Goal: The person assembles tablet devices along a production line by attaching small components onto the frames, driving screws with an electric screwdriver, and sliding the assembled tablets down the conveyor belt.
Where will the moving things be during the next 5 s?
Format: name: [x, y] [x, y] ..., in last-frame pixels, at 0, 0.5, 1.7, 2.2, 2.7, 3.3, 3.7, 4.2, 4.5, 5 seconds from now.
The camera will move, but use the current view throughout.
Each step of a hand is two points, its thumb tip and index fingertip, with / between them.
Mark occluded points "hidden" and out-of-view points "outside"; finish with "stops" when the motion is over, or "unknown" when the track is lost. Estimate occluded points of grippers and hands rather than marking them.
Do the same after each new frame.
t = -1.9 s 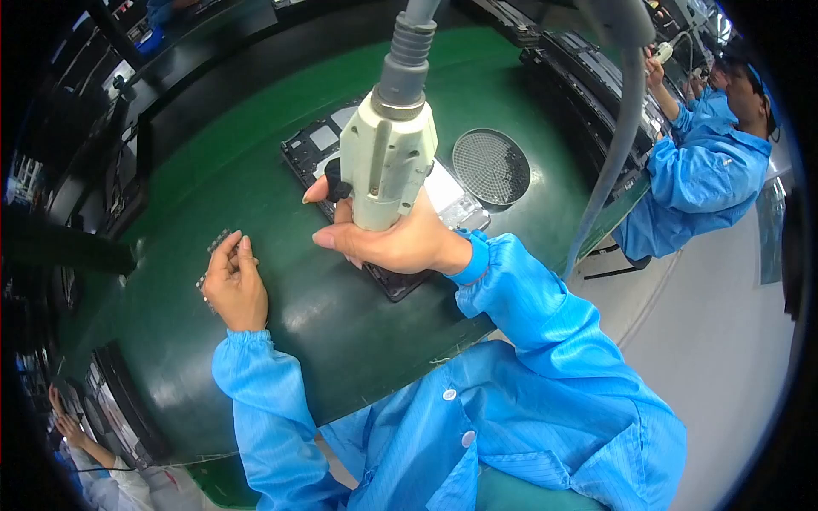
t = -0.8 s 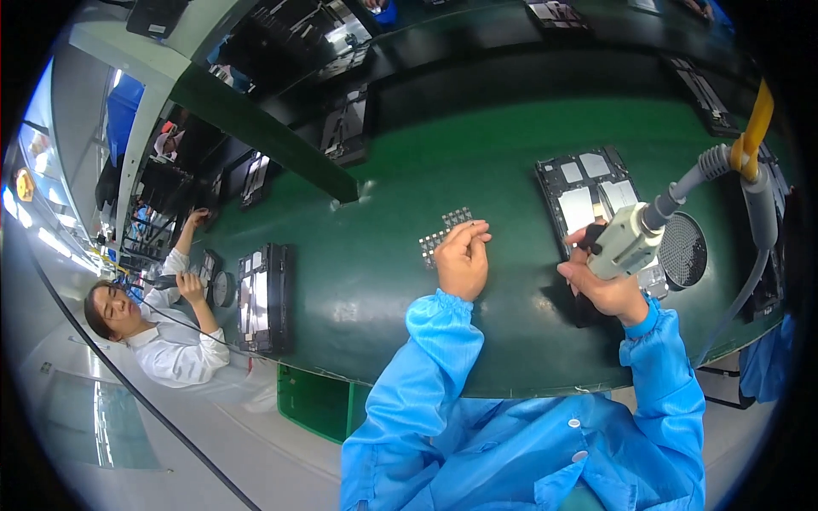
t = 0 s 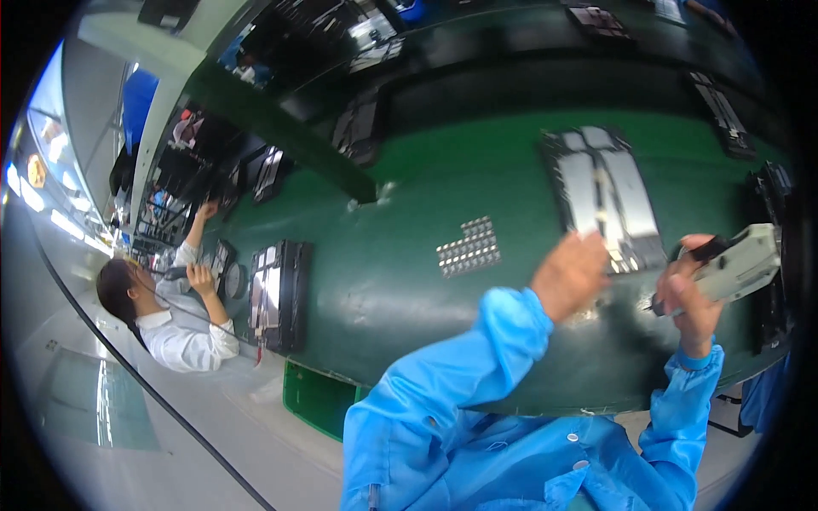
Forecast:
white electric screwdriver: [735, 266] [645, 241] [700, 200] [750, 216] [734, 210] [745, 219] [751, 250] [725, 258] stops
open black tablet frame: [601, 202] [486, 108] [412, 118] stops
open black tablet frame: hidden [749, 126] [656, 175] [623, 271] [632, 252] [607, 253] stops
left hand: [603, 284]/[607, 251] [536, 137]/[528, 118] [572, 236]/[588, 199] [562, 352]/[580, 325] [593, 325]/[605, 308] [531, 281]/[528, 274] [562, 276]/[558, 273] [568, 283]/[564, 279] [569, 281]/[565, 279] [568, 276]/[564, 278]
right hand: [677, 275]/[686, 232] [627, 291]/[620, 239] [683, 276]/[682, 244] [717, 225]/[724, 203] [701, 217]/[708, 202] [701, 223]/[712, 204] [683, 237]/[697, 201] [632, 259]/[651, 212] stops

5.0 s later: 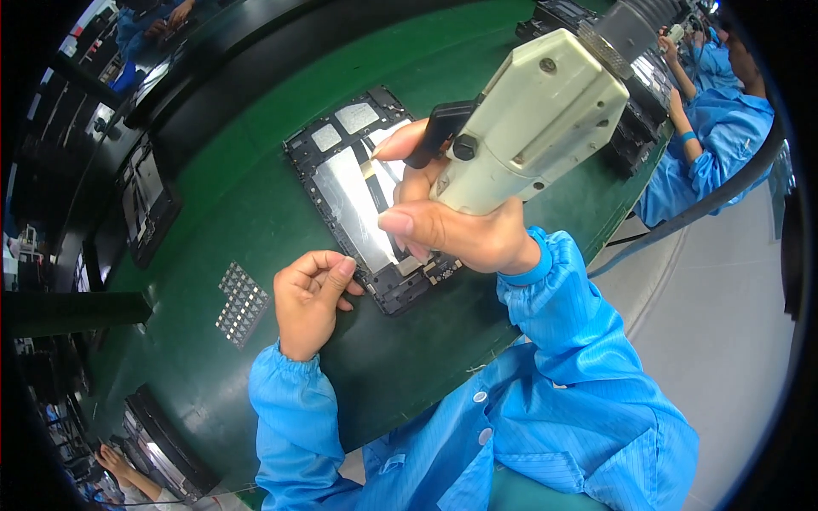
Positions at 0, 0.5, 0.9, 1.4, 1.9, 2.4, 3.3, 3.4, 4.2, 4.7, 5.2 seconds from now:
white electric screwdriver: [534, 124] [511, 131] [368, 164] [371, 173] [437, 149] [529, 53] [548, 52] [562, 58] [342, 141] [332, 182] [510, 94]
open black tablet frame: [371, 201] [371, 201] [371, 201] [371, 201] [371, 201] [371, 201] [371, 201] [371, 201] [371, 201] [371, 201] [352, 151]
left hand: [351, 260]/[351, 263] [361, 256]/[348, 252] [350, 257]/[340, 245] [349, 259]/[339, 245] [236, 289]/[217, 279] [248, 315]/[225, 290] [269, 314]/[257, 312] [287, 318]/[275, 315] [329, 297]/[319, 298] [292, 291]/[295, 279] [395, 261]/[383, 225]
right hand: [383, 218]/[382, 142] [365, 231]/[361, 157] [307, 268]/[295, 212] [304, 272]/[294, 218] [330, 240]/[314, 177] [471, 88]/[479, 70] [452, 86]/[457, 59] [456, 89]/[461, 60] [291, 239]/[277, 199] [296, 261]/[282, 227] [384, 180]/[383, 127]

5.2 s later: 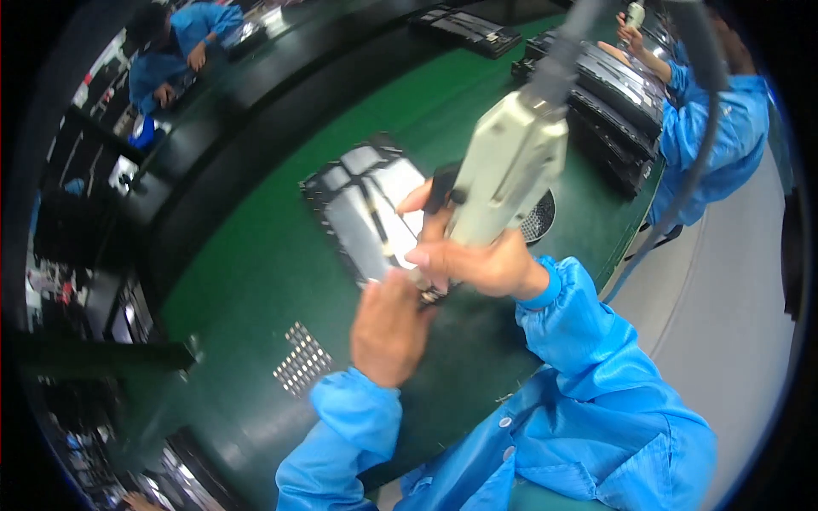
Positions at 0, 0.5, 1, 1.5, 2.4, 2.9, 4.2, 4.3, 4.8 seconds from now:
white electric screwdriver: [509, 166] [351, 290] [592, 336] [630, 310] [536, 93] [516, 116] [577, 148] [573, 157] [369, 238]
open black tablet frame: [377, 215] [245, 162] hidden hidden [186, 268] stops
open black tablet frame: [607, 79] [607, 79] [612, 82] [604, 55] [412, 302] [418, 266] [410, 268] stops
left hand: [424, 310]/[412, 281] [285, 174]/[270, 155] [610, 113]/[619, 87] [613, 45]/[617, 34] [416, 408]/[410, 362] [425, 347]/[425, 322] [393, 328]/[383, 326] [394, 326]/[384, 324] [414, 349]/[404, 331]
right hand: [409, 257]/[404, 208] [398, 363]/[367, 331] [595, 418]/[581, 387] [624, 388]/[611, 366] [507, 140]/[501, 115] [481, 158]/[479, 135] [471, 209]/[467, 157] [463, 229]/[456, 173] [345, 326]/[335, 296]

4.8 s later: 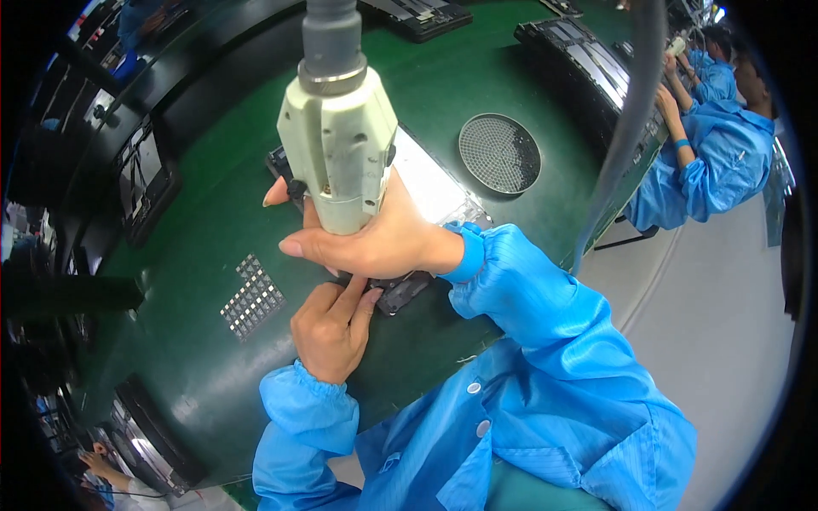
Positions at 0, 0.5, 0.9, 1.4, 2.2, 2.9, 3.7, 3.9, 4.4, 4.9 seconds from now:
white electric screwdriver: [339, 147] [347, 154] [370, 175] [560, 61] [482, 68] [355, 172] [364, 228] [435, 134] [473, 144] [476, 153]
open black tablet frame: [381, 207] [381, 207] [381, 207] [381, 207] [381, 207] [381, 207] [381, 207] [365, 198] [225, 133] [188, 116]
open black tablet frame: [419, 15] [419, 15] [419, 15] [419, 15] [419, 15] [419, 15] [419, 15] [419, 15] [419, 15] [314, 49]
sheet of small components: [252, 296] [252, 296] [250, 302] [248, 309] [221, 308] stops
left hand: [372, 292]/[363, 270] [377, 290]/[366, 270] [286, 282]/[269, 263] [241, 290]/[225, 275] [292, 309]/[284, 299] [245, 282]/[239, 271] [244, 303]/[252, 283] [365, 304]/[362, 278] [238, 205]/[221, 185] [331, 94]/[309, 55]
right hand: [297, 244]/[291, 209] [298, 245]/[285, 207] [312, 254]/[299, 210] [486, 98]/[485, 66] [444, 111]/[447, 77] [311, 271]/[288, 227] [316, 295]/[303, 264] [330, 225]/[323, 169] [392, 208]/[390, 151] [416, 219]/[391, 162]

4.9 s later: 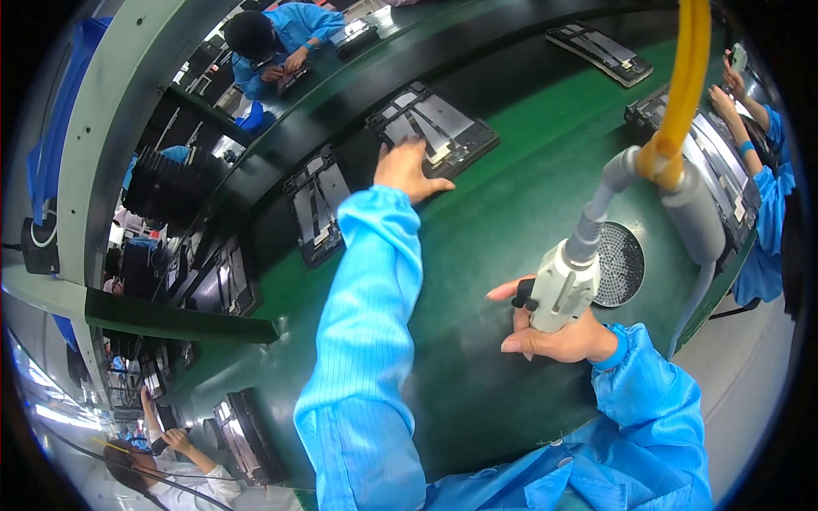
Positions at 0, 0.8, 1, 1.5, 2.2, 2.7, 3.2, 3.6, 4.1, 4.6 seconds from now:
white electric screwdriver: [564, 286] [646, 149] [599, 154] [587, 158] [624, 233] [468, 294] [453, 295] [463, 322] [632, 160] [586, 165]
open black tablet frame: [432, 130] [503, 311] [498, 293] [490, 295] stops
left hand: [451, 188]/[426, 146] [496, 407]/[499, 381] [503, 375]/[496, 341] [413, 345]/[409, 333] [454, 344]/[451, 344] [449, 331]/[446, 336] [447, 332]/[445, 337] [357, 340]/[338, 328] [349, 341]/[338, 330] [347, 341]/[337, 342]
right hand: [503, 343]/[492, 289] [586, 193]/[593, 175] [558, 196]/[564, 176] [550, 199]/[556, 181] [512, 277]/[518, 224] [416, 361]/[413, 325] [403, 360]/[400, 315] [417, 368]/[411, 330] [574, 205]/[581, 185] [549, 210]/[555, 190]

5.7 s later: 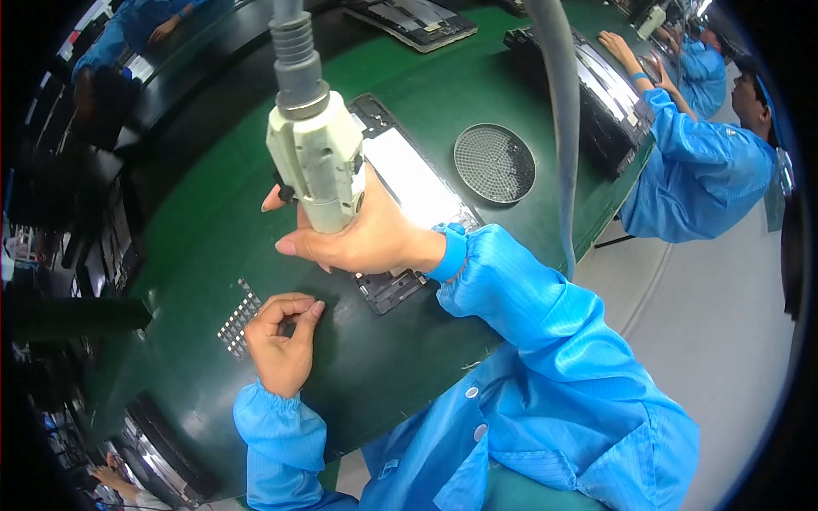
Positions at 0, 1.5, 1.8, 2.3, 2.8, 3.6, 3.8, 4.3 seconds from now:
white electric screwdriver: [317, 162] [511, 131] [536, 130] [516, 52] [492, 52] [521, 48] [517, 82] [378, 134]
open black tablet frame: [409, 20] [409, 20] [380, 24] [393, 178] [373, 203] stops
left hand: [318, 306]/[310, 299] [329, 114]/[319, 92] [364, 69]/[365, 50] [383, 291]/[395, 255] [308, 240]/[304, 229] [309, 290]/[303, 283] [327, 278]/[324, 276] [340, 249]/[342, 250]
right hand: [290, 243]/[272, 206] [437, 171]/[433, 121] [467, 151]/[463, 109] [471, 81]/[475, 66] [454, 82]/[459, 70] [445, 81]/[452, 63] [380, 143]/[383, 86] [310, 235]/[300, 199]

